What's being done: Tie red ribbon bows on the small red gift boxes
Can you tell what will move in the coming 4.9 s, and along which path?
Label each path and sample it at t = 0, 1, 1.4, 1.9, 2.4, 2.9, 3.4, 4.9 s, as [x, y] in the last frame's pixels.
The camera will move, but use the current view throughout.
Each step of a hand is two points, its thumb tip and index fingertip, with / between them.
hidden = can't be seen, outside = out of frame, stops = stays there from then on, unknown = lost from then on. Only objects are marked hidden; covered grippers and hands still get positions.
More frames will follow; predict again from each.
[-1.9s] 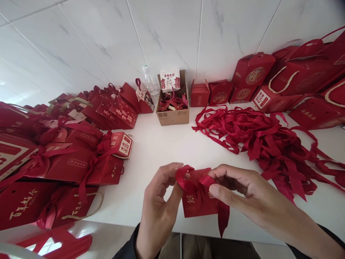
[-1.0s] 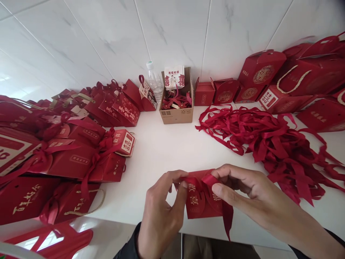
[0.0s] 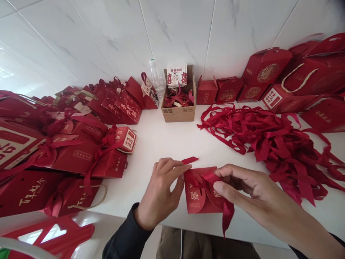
left hand: [179, 175]/[194, 169] [182, 178]/[181, 183] [177, 176]/[165, 197] [171, 179]/[177, 175] [200, 178]/[197, 181] [200, 180]/[207, 182] [196, 177]/[202, 178] [208, 170]/[209, 178]
right hand: [212, 180]/[211, 187] [215, 186]/[211, 189] [214, 180]/[212, 188] [212, 180]/[207, 182] [202, 178]/[200, 178] [208, 175]/[207, 183] [215, 179]/[209, 182] [202, 179]/[202, 182]

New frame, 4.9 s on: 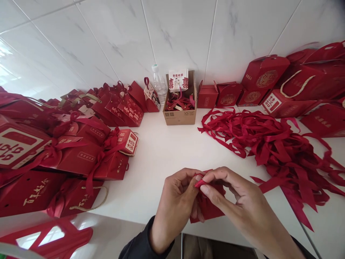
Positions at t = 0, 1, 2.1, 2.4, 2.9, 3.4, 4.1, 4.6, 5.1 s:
left hand: [208, 173]/[210, 181] [212, 180]/[208, 172] [208, 190]/[205, 178] [194, 186]/[207, 179] [191, 188]/[199, 182] [188, 193]/[197, 194] [181, 195]/[187, 197] [182, 200]/[188, 199] [182, 197]/[191, 185]
right hand: [203, 182]/[203, 185] [207, 176]/[206, 183] [209, 187]/[203, 179] [207, 186]/[202, 184] [206, 183]/[201, 187] [213, 179]/[213, 188] [218, 177]/[218, 184] [216, 177]/[216, 184] [219, 179]/[217, 177]

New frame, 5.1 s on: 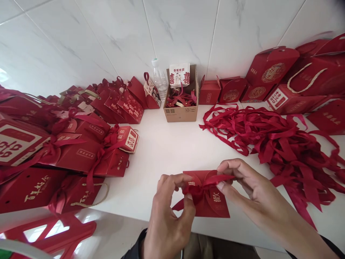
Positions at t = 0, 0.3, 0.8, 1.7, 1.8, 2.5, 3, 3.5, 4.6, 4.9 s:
left hand: [182, 195]/[192, 183] [180, 196]/[191, 183] [204, 191]/[206, 186] [190, 173]/[194, 184] [189, 172]/[192, 185] [194, 197]/[196, 193] [199, 205]/[209, 200] [205, 213]/[215, 208] [182, 170]/[186, 172] [180, 168]/[185, 171]
right hand: [220, 178]/[218, 176] [222, 177]/[218, 178] [220, 175]/[218, 175] [221, 178]/[219, 182] [221, 179]/[220, 184] [222, 185]/[217, 176] [207, 168]/[206, 173] [218, 177]/[215, 174] [225, 228]/[236, 238] [217, 208]/[221, 211]

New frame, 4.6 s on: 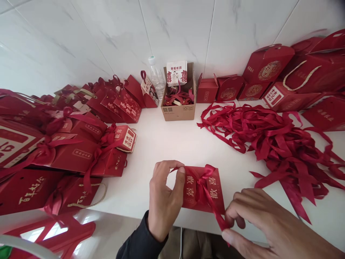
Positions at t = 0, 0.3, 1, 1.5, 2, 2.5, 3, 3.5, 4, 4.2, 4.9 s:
left hand: [179, 168]/[184, 170] [178, 166]/[182, 169] [195, 200]/[199, 199] [195, 210]/[200, 213] [190, 200]/[195, 207] [187, 179]/[195, 183] [188, 171]/[194, 176] [187, 160]/[188, 166] [194, 196]/[198, 197] [192, 193]/[196, 196] [189, 193]/[195, 202]
right hand: [222, 224]/[234, 233] [214, 205]/[218, 208] [207, 172]/[206, 175] [211, 169]/[212, 176] [208, 168]/[209, 175] [211, 172]/[211, 176] [213, 199]/[213, 208] [212, 213]/[212, 222] [207, 171]/[208, 176] [207, 169]/[209, 174] [210, 166]/[212, 171]

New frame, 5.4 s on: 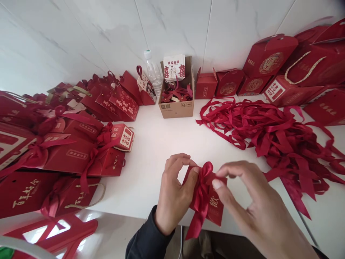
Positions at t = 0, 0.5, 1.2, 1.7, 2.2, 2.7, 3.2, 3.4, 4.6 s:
small red gift box with gold characters: [205, 194] [198, 180] [197, 183] [197, 184] [198, 185] [197, 184] [197, 184] [198, 184] [202, 198]
red satin ribbon: [202, 186] [196, 175] [194, 175] [195, 176] [197, 177] [195, 176] [195, 176] [196, 175] [202, 188]
left hand: [193, 167]/[197, 168] [177, 154]/[178, 158] [185, 182]/[190, 182] [189, 180]/[188, 181] [189, 182]/[193, 180] [189, 174]/[192, 181] [185, 180]/[187, 175] [195, 185]/[194, 182] [194, 195]/[188, 180]
right hand: [217, 182]/[215, 176] [210, 198]/[202, 191] [206, 183]/[201, 182] [205, 183]/[199, 180] [203, 175]/[200, 179] [201, 173]/[199, 178] [204, 169]/[199, 160] [204, 162]/[200, 151] [215, 179]/[211, 171]

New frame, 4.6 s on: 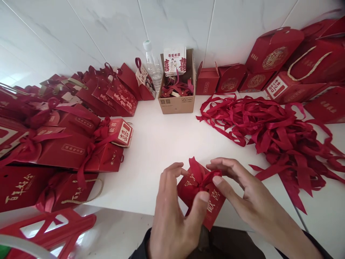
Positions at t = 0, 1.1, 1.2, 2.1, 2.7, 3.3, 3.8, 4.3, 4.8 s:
small red gift box with gold characters: [202, 194] [211, 193] [192, 175] [130, 126] [135, 126] stops
red satin ribbon: [202, 184] [212, 191] [189, 170] [129, 118] stops
plain red gift box with cord handle: hidden hidden hidden hidden hidden hidden [214, 158] [199, 165] [202, 166]
left hand: [194, 190]/[189, 176] [208, 231]/[195, 168] [197, 203]/[170, 151] [144, 135]/[147, 128] [169, 146]/[174, 143] [170, 151]/[179, 150] [194, 175]/[178, 142] [194, 180]/[178, 147] [191, 172]/[192, 158]

